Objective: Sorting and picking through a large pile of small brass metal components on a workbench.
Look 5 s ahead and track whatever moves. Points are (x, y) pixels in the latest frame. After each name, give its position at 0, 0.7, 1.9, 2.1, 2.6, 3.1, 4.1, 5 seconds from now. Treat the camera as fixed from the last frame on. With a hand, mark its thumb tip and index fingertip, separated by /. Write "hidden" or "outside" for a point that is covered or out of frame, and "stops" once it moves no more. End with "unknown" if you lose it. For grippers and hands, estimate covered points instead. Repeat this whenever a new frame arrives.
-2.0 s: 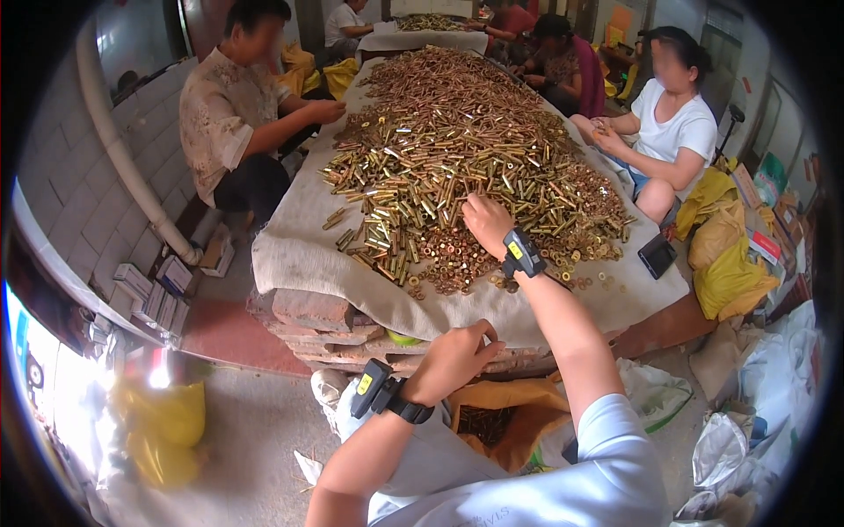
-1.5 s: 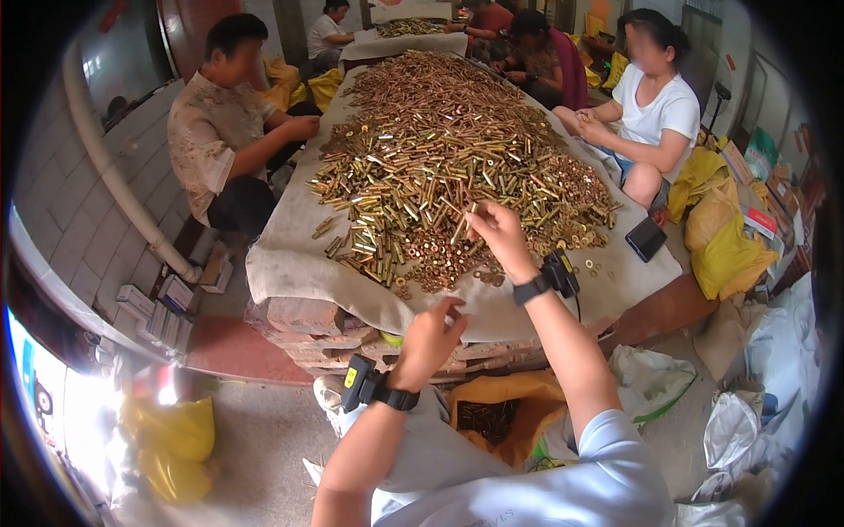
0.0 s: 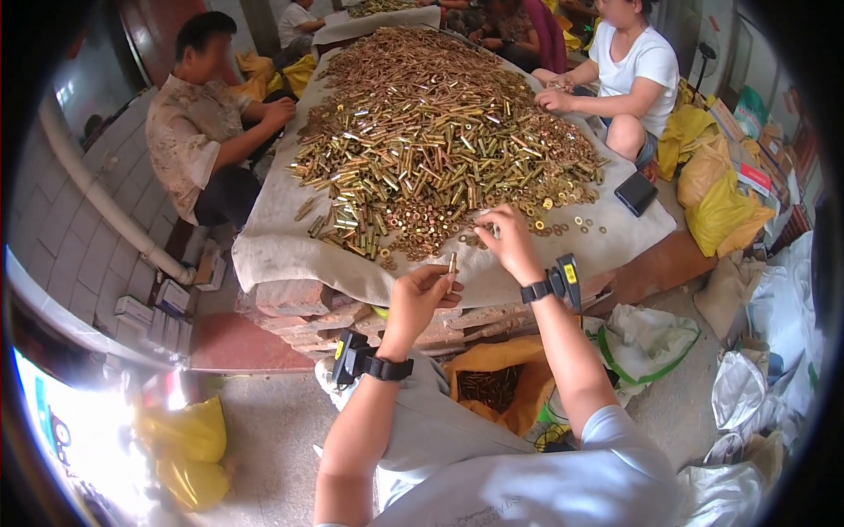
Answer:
brass sleeve anchor bolt: (452, 270) (445, 266) (456, 270) (457, 270) (458, 269) (449, 262) (452, 262) (501, 311)
left hand: (449, 275)/(453, 271) (443, 273)/(445, 269) (452, 281)/(453, 272) (455, 279)/(456, 271) (457, 278)/(457, 272) (450, 273)/(447, 267) (452, 275)/(447, 267) (490, 320)/(489, 309)
right hand: (477, 228)/(480, 221) (461, 240)/(465, 234) (462, 259)/(452, 252) (457, 258)/(451, 254) (465, 259)/(456, 253) (484, 270)/(474, 240) (481, 274)/(474, 245) (513, 312)/(520, 311)

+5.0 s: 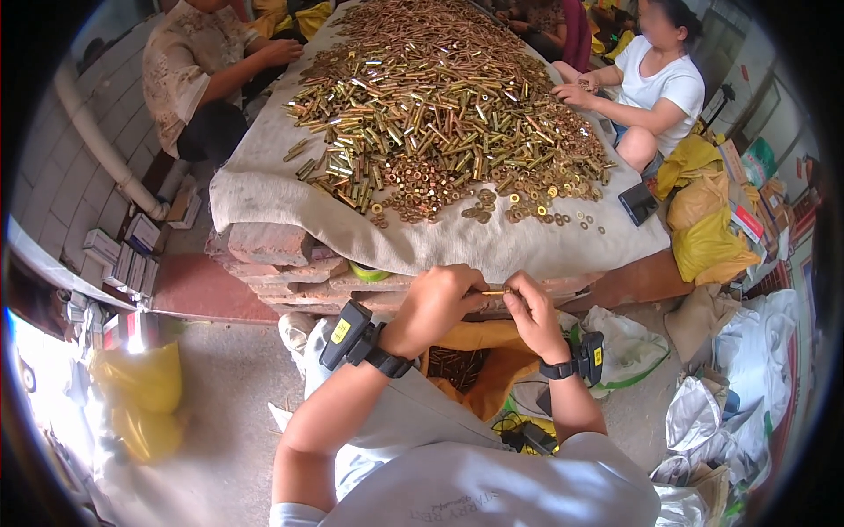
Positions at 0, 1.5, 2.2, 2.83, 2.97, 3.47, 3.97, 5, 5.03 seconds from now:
brass sleeve anchor bolt: hidden hidden (458, 218) (478, 248) (480, 254) (467, 252) (465, 263) stops
left hand: (479, 299)/(480, 287) (477, 323)/(462, 309) (454, 243)/(440, 214) (461, 261)/(459, 251) (462, 265)/(461, 255) (467, 271)/(462, 263) stops
right hand: (504, 295)/(510, 294) (461, 149)/(463, 141) (463, 215)/(460, 203) (504, 237)/(497, 236) (497, 242)/(495, 244) (486, 219)/(481, 213) (455, 202)/(458, 193) (467, 217)/(466, 209) (467, 217)/(466, 209)

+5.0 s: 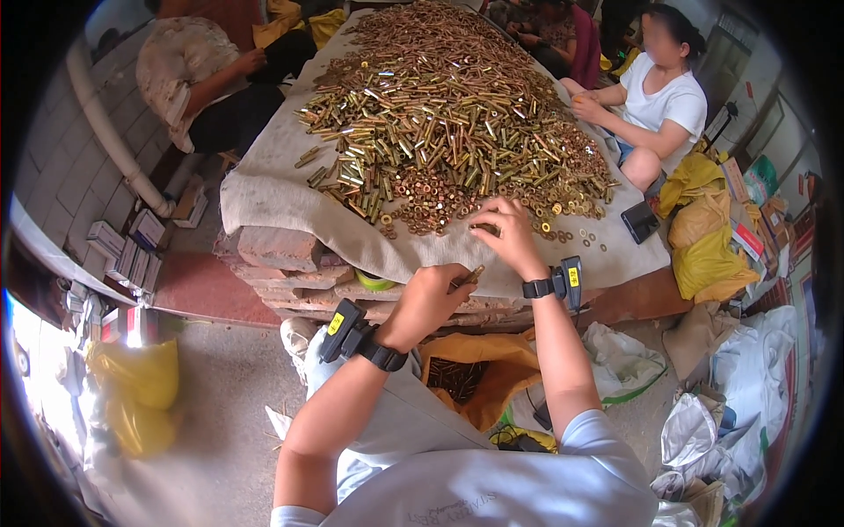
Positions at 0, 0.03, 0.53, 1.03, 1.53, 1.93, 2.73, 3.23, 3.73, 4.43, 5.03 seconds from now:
brass sleeve anchor bolt: (472, 275) (472, 276) (467, 266) (472, 266) (477, 270) (479, 270) (483, 276) (483, 270) (472, 261) (448, 247) (457, 266)
small brass nut and washer: hidden hidden (477, 235) (474, 260) (479, 264) (484, 264) (488, 268) (486, 267) (474, 255) (451, 239) (461, 260)
left hand: (471, 288)/(467, 281) (471, 287)/(467, 281) (467, 281)/(462, 278) (471, 280)/(466, 276) (476, 284)/(473, 279) (476, 285)/(477, 284) (478, 291)/(483, 285) (478, 290)/(482, 284) (473, 277)/(475, 270) (447, 259)/(448, 250) (456, 279)/(452, 274)
right hand: (473, 231)/(473, 223) (473, 231)/(473, 223) (478, 247)/(474, 235) (480, 266)/(472, 255) (482, 270)/(481, 259) (487, 270)/(479, 256) (492, 272)/(484, 261) (491, 273)/(480, 254) (516, 270)/(489, 244) (508, 302)/(501, 274) (579, 445)/(606, 418)

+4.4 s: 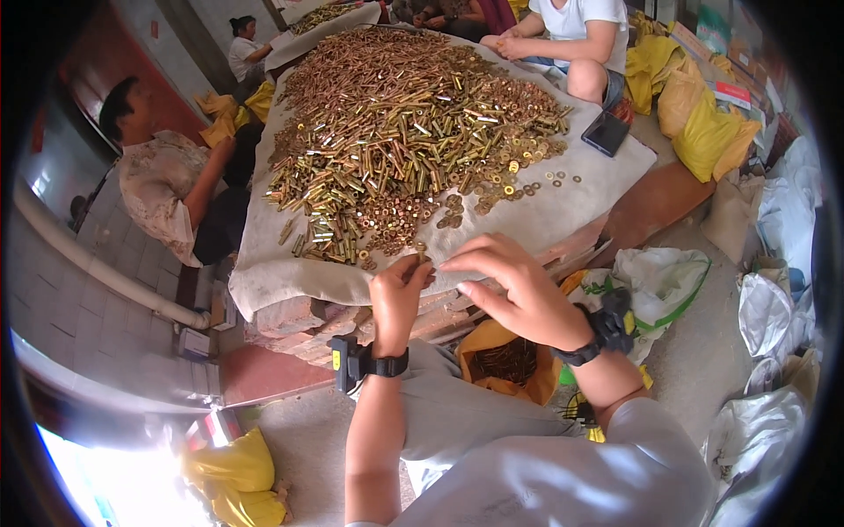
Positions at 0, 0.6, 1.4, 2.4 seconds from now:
brass sleeve anchor bolt: (421, 254) (441, 266) (443, 267) (436, 268)
small brass nut and washer: (421, 246) (442, 259) stops
left hand: (423, 266)/(423, 257) (445, 278)/(441, 274) stops
right hand: (462, 286)/(445, 265) (494, 415)/(475, 387) (558, 472)/(545, 455) outside

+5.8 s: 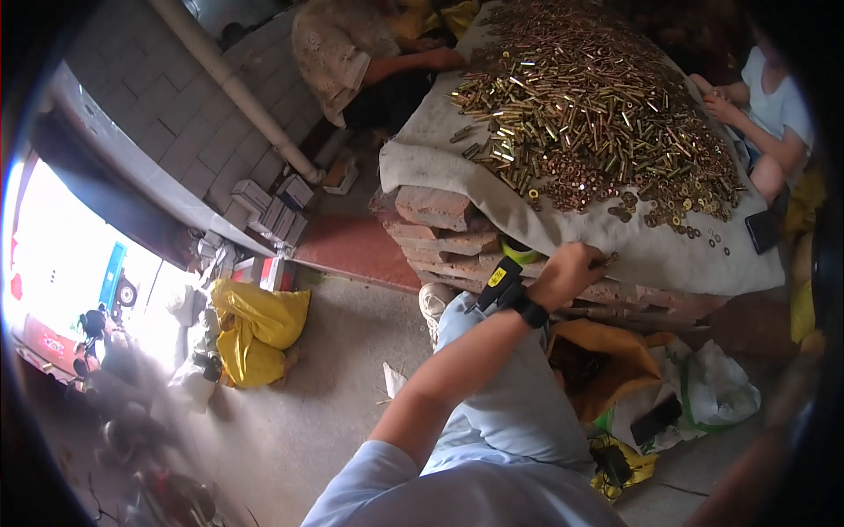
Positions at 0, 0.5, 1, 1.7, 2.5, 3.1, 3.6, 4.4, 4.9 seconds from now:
brass sleeve anchor bolt: (607, 260) (599, 286) (608, 314) (618, 354) hidden hidden hidden hidden hidden
brass sleeve anchor bolt: hidden hidden hidden hidden hidden (614, 149) (594, 246) (616, 263) (602, 259)
left hand: (602, 269)/(600, 261) (603, 292)/(605, 283) (609, 325)/(610, 313) (609, 359)/(614, 346) (598, 288)/(603, 275) (593, 283)/(596, 270) (587, 252)/(587, 233) (599, 276)/(599, 266) (600, 272)/(603, 259)

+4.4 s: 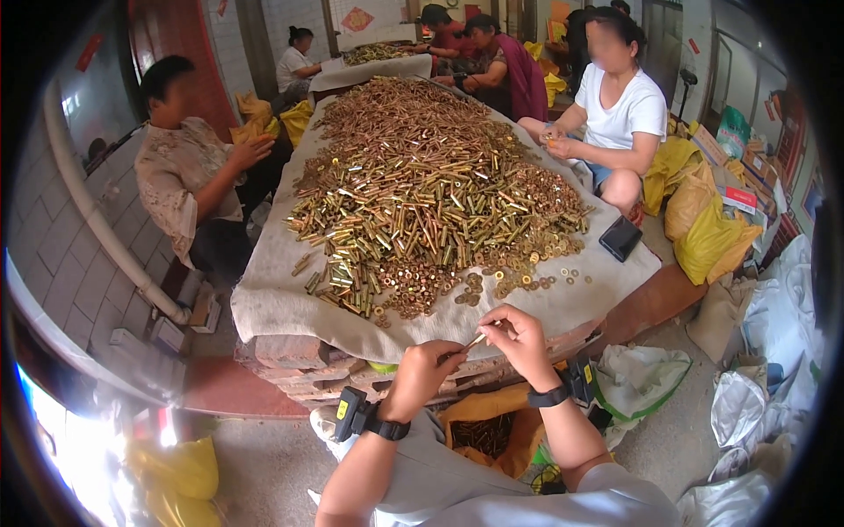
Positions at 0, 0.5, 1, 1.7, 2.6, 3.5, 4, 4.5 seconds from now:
brass sleeve anchor bolt: (475, 341) (460, 342) (458, 341) (453, 338) (453, 332) (458, 339) stops
small brass nut and washer: hidden hidden hidden hidden (459, 311) (463, 334) (472, 338) (465, 333)
right hand: (483, 330)/(482, 325) (462, 344)/(452, 335) (462, 283)/(465, 278) (462, 308)/(462, 299) (462, 316)/(461, 307) (473, 337)/(470, 328) (474, 344)/(472, 333) (475, 343)/(467, 331)

